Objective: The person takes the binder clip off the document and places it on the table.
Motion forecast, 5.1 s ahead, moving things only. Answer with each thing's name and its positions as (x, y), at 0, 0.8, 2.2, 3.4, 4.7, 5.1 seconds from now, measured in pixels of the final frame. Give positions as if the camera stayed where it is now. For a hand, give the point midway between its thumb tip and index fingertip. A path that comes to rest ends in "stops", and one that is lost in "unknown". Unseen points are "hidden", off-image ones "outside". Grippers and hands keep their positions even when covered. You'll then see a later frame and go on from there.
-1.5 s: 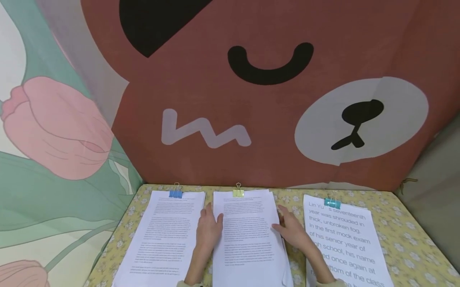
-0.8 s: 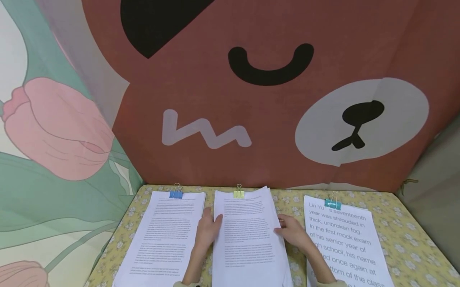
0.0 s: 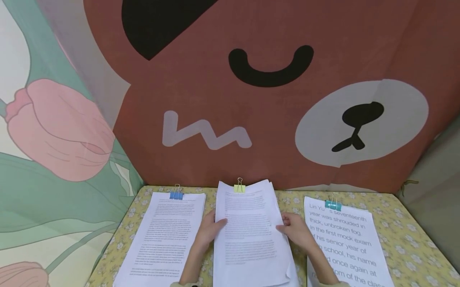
yellow binder clip: (239, 187) (242, 182) (255, 185) (260, 186) (271, 173) (277, 181)
left hand: (227, 212) (230, 213) (236, 215) (238, 217) (237, 219) (228, 215)
right hand: (279, 224) (283, 219) (266, 172) (262, 180) (274, 170) (280, 178)

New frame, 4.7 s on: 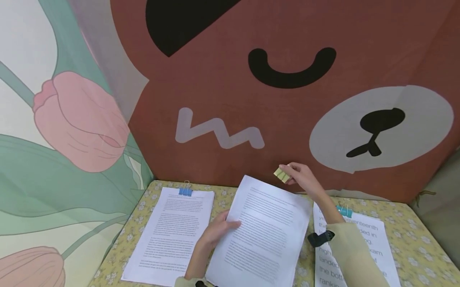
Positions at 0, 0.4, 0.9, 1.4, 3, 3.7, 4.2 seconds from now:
small-print paper stack: (262, 234) (253, 230) (249, 229) (250, 232) (247, 238) stops
yellow binder clip: (282, 175) (287, 183) (292, 194) (292, 212) (293, 240) stops
left hand: (245, 219) (236, 214) (233, 213) (234, 215) (225, 212) (274, 216) (329, 242)
right hand: (285, 172) (291, 180) (294, 190) (293, 206) (291, 229) (343, 216) (384, 226)

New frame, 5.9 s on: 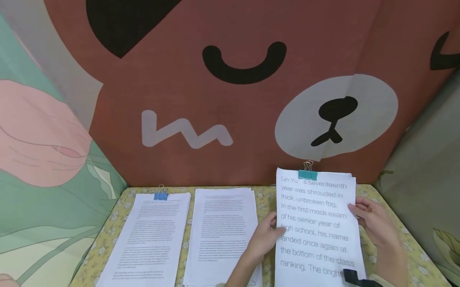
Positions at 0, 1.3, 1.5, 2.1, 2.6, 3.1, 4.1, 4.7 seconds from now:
large-print paper stack: (317, 230) (250, 232) (251, 232) (249, 233) (250, 233) (251, 234) (254, 235) (260, 234)
teal binder clip: (308, 175) (246, 181) (246, 180) (247, 181) (248, 182) (250, 183) (258, 174) (291, 171)
left hand: (287, 219) (228, 213) (228, 213) (228, 212) (228, 212) (229, 213) (233, 215) (240, 213)
right hand: (349, 203) (286, 198) (291, 187) (256, 169) (248, 171) (249, 179) (256, 168) (291, 167)

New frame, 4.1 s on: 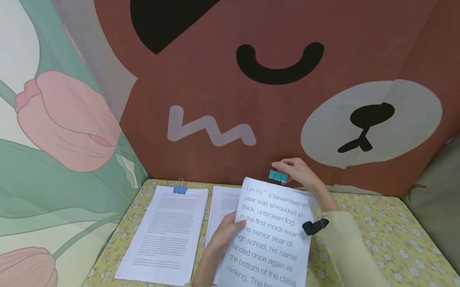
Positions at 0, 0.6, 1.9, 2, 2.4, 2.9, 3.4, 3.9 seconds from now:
large-print paper stack: (272, 238) (279, 237) (328, 241) (330, 242) (334, 244) (337, 245) (339, 245) (341, 246)
teal binder clip: (278, 176) (314, 176) (384, 209) (384, 211) (383, 221) (378, 232) (377, 237) (380, 239)
left hand: (251, 215) (258, 214) (307, 220) (308, 220) (310, 222) (312, 224) (309, 221) (309, 219)
right hand: (277, 170) (314, 171) (384, 206) (384, 209) (383, 219) (375, 229) (380, 234) (383, 237)

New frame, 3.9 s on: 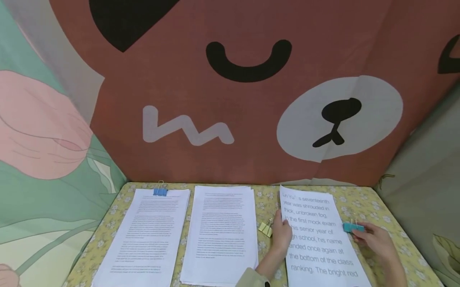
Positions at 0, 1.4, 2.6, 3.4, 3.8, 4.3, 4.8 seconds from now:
teal binder clip: (354, 228) (358, 237) stops
left hand: (288, 213) (293, 209) (137, 215) (115, 229) (114, 228) (120, 228) (120, 222)
right hand: (357, 226) (360, 209) (216, 205) (187, 224) (183, 228) (177, 237) (183, 233)

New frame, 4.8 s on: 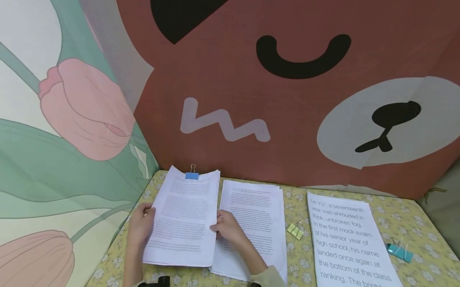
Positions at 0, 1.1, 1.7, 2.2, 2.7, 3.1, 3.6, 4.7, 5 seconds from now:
small-print paper stack: (184, 218) (229, 206) (261, 215) (272, 220) (267, 224) (263, 224) (262, 226) stops
blue binder clip: (192, 175) (228, 159) (256, 163) (266, 165) (263, 169) (264, 171) (268, 174) (274, 178) (276, 176)
left hand: (154, 207) (201, 200) (232, 203) (245, 197) (243, 201) (241, 200) (244, 201) (246, 205) (247, 207)
right hand: (212, 225) (258, 195) (286, 193) (297, 202) (299, 204) (310, 195) (289, 161) (273, 171) (274, 169)

